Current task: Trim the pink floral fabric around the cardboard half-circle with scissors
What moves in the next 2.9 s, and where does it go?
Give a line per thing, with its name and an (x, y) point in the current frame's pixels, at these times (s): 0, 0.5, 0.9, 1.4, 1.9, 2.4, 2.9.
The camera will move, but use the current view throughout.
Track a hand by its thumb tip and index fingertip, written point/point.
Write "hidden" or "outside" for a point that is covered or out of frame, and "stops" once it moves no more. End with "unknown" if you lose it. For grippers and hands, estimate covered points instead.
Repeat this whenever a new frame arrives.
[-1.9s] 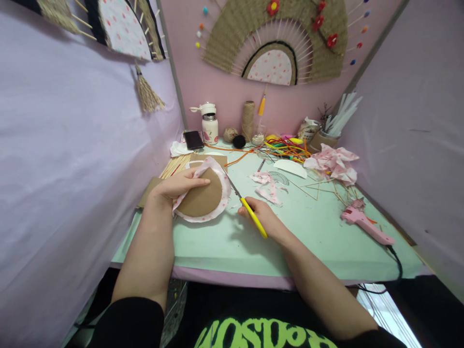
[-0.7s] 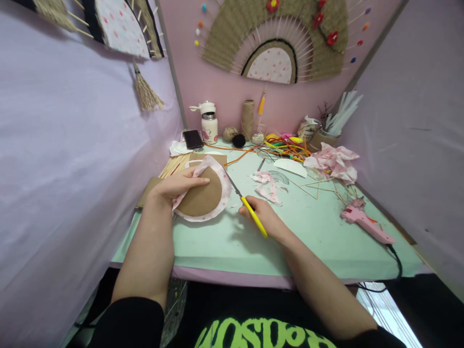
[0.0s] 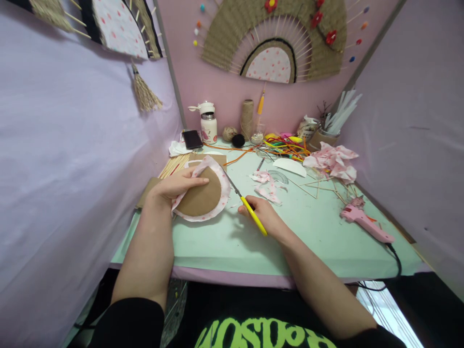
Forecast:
cardboard half-circle with pink floral fabric: (203, 192) (203, 193) (204, 194) (203, 194) (224, 187) (238, 196) (237, 193)
yellow and red handled scissors: (244, 200) (244, 200) (244, 201) (245, 198) (263, 184) (282, 181) (287, 180)
left hand: (211, 180)/(212, 176) (211, 183)/(214, 176) (211, 184)/(215, 177) (211, 182)/(214, 176) (224, 171)/(227, 170) (234, 181)/(241, 177) (239, 183)/(241, 178)
right hand: (237, 209)/(248, 213) (236, 209)/(246, 212) (237, 211)/(247, 212) (238, 205)/(249, 210) (252, 185)/(252, 196) (259, 181)/(268, 187) (263, 176)/(270, 184)

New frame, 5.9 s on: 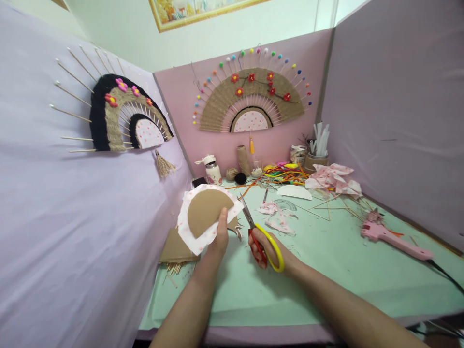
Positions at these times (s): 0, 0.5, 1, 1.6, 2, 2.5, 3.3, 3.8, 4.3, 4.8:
cardboard half-circle with pink floral fabric: hidden (233, 211) (252, 237) (220, 202) (203, 197) (208, 198) stops
yellow and red handled scissors: (255, 230) (274, 216) (287, 208) (267, 217) (257, 230) stops
right hand: (252, 226)/(251, 243) (261, 214)/(260, 222) (266, 213)/(266, 209) (261, 217)/(259, 226) (249, 234)/(257, 242) (248, 239)/(258, 245) stops

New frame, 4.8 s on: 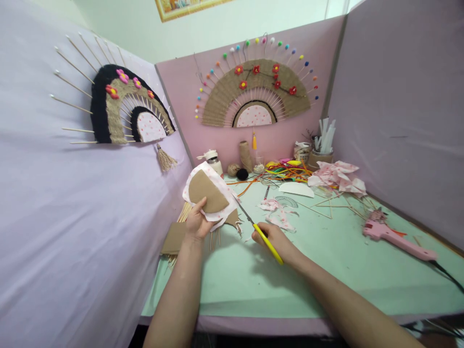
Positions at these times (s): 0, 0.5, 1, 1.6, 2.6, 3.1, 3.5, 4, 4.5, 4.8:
cardboard half-circle with pink floral fabric: (208, 192) (212, 194) (213, 194) (214, 194) (215, 194) (214, 193) (214, 193) (217, 194) (221, 196) (222, 196)
left hand: (207, 198)/(207, 187) (211, 199)/(210, 187) (212, 199)/(212, 187) (212, 199)/(212, 186) (213, 200)/(213, 187) (213, 199)/(212, 187) (212, 199)/(211, 187) (216, 201)/(215, 188) (220, 202)/(220, 190) (220, 201)/(220, 189)

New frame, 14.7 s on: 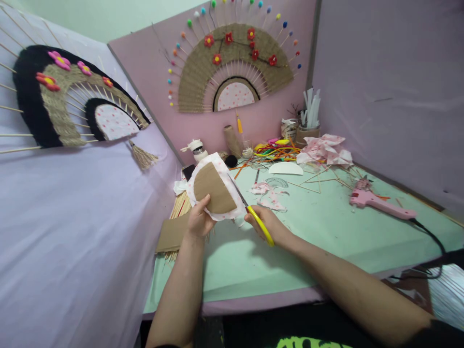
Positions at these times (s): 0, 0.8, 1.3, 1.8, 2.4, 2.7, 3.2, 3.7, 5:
cardboard half-circle with pink floral fabric: (214, 188) (218, 191) (219, 191) (219, 191) (218, 192) (218, 192) (220, 193) (221, 195) (226, 203)
left hand: (211, 195)/(211, 184) (214, 197)/(217, 187) (215, 197)/(218, 186) (214, 197)/(218, 187) (210, 194)/(214, 186) (211, 193)/(215, 187) (211, 193)/(216, 187) (213, 194)/(217, 187) (209, 198)/(216, 193)

